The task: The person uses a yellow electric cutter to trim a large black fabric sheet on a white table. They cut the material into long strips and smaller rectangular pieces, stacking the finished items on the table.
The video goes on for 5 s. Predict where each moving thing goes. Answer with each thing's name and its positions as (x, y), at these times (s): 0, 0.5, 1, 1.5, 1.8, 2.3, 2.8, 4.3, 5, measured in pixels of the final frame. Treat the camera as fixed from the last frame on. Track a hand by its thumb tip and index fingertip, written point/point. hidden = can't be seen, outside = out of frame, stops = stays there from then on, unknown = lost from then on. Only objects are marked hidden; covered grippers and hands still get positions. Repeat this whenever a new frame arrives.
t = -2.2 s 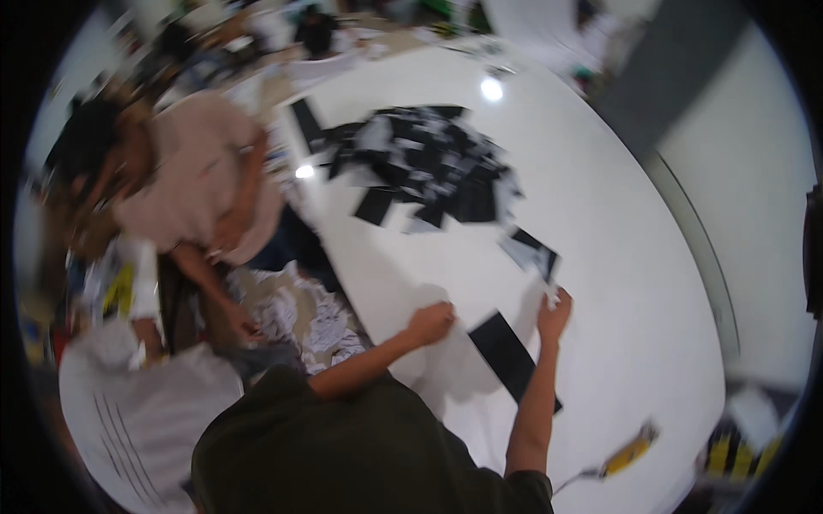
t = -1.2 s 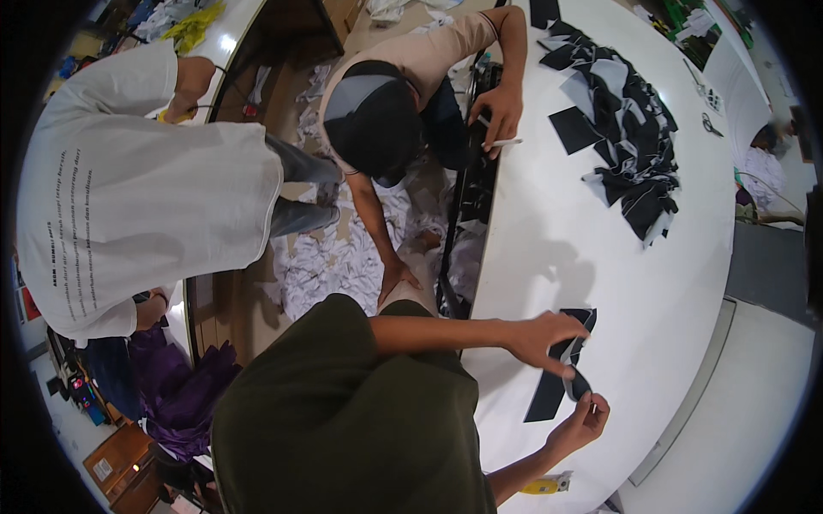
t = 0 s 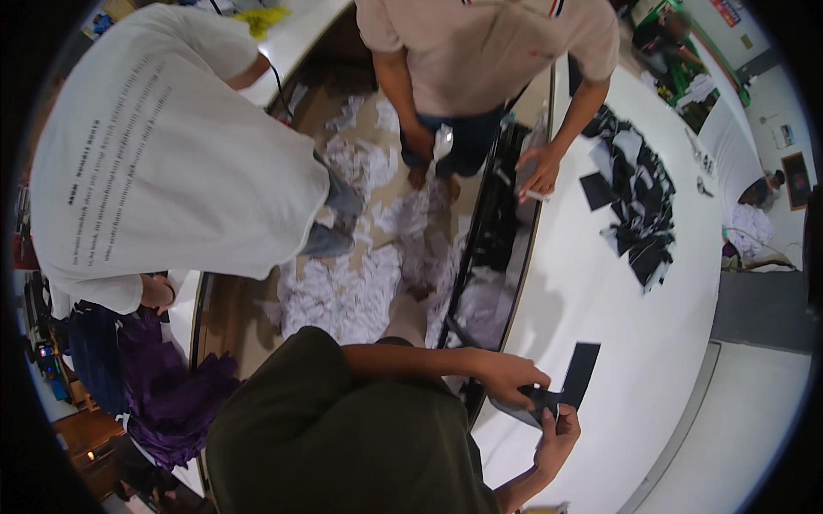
black fabric strip with grey underside: (531, 405) (556, 418) (540, 441) (525, 431) (521, 424) (516, 411) (516, 395) (585, 471) (594, 408)
left hand: (530, 410)/(534, 397) (534, 391)/(521, 377) (550, 389)/(545, 381) (529, 378)/(534, 363) (520, 363)/(521, 343) (510, 357)/(509, 339) (436, 355)/(432, 339) (534, 363)/(529, 358) (578, 341)/(572, 333)
right hand: (542, 415)/(552, 410) (550, 389)/(555, 388) (579, 370)/(578, 369) (559, 357)/(560, 357) (537, 374)/(534, 357) (556, 352)/(548, 343) (539, 388)/(532, 384) (558, 500)/(555, 494) (547, 441)/(539, 441)

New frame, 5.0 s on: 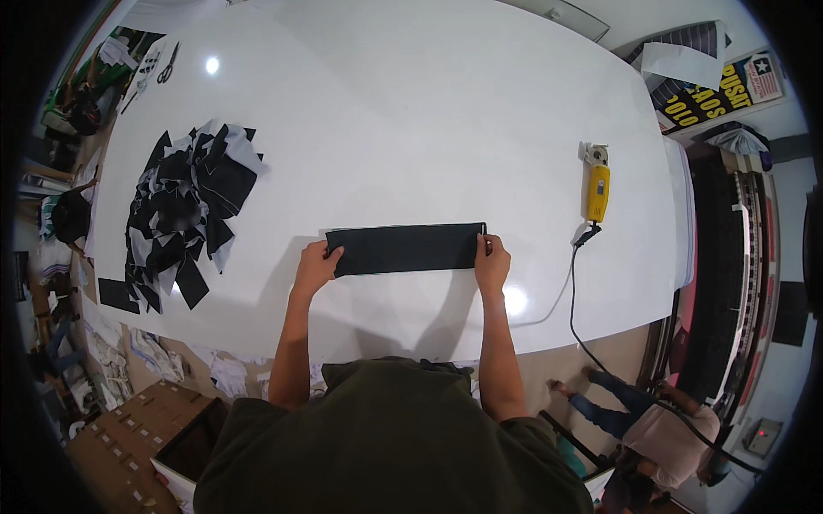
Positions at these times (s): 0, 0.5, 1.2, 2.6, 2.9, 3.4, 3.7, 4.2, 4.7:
black fabric strip with grey underside: (406, 248) (403, 245) (388, 246) (388, 246) (388, 246) hidden hidden hidden hidden
black fabric strip with grey underside: hidden hidden hidden (270, 280) (341, 285) (400, 256) (402, 251) stops
left hand: (340, 250)/(333, 260) (337, 250)/(328, 256) (289, 211)/(283, 215) (256, 227)/(281, 205) (295, 256)/(300, 247) (339, 252)/(339, 258) (338, 247)/(334, 255) (335, 244)/(330, 247) (334, 239)/(330, 244)
right hand: (482, 235)/(484, 240) (487, 234)/(490, 238) (496, 236)/(500, 239) (326, 262)/(339, 269) (449, 269)/(446, 270) (479, 233)/(481, 240) (482, 230)/(486, 235) (489, 230)/(490, 233) (492, 230)/(494, 233)

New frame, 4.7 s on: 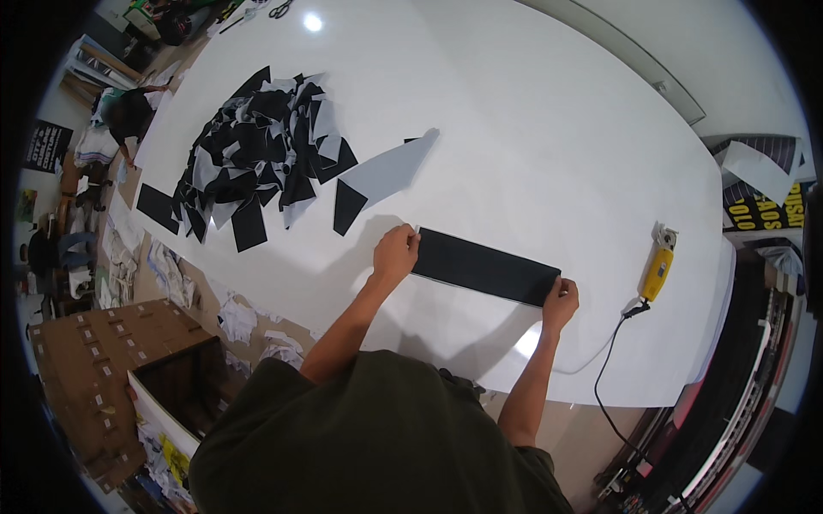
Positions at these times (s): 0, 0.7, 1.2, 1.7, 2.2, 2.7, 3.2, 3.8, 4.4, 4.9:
black fabric strip with grey underside: (381, 176) (380, 179) (331, 272) (394, 275) (486, 275) (489, 272) (489, 268) (488, 267) (476, 278) (476, 278)
left hand: (417, 236)/(411, 239) (339, 200)/(335, 201) (287, 226)/(292, 199) (336, 201)/(331, 209) (408, 242)/(401, 245) (415, 248)/(408, 249) (416, 245)/(408, 247) (415, 251)/(408, 250) (337, 179)/(335, 177) (346, 180)/(340, 178)
right hand: (560, 278)/(560, 281) (438, 237)/(445, 225) (354, 291)/(352, 283) (453, 337)/(452, 332) (546, 286)/(544, 290) (554, 281)/(555, 286) (556, 280)/(555, 286) (558, 281)/(560, 283) (543, 265)/(544, 268) (401, 238)/(402, 237)

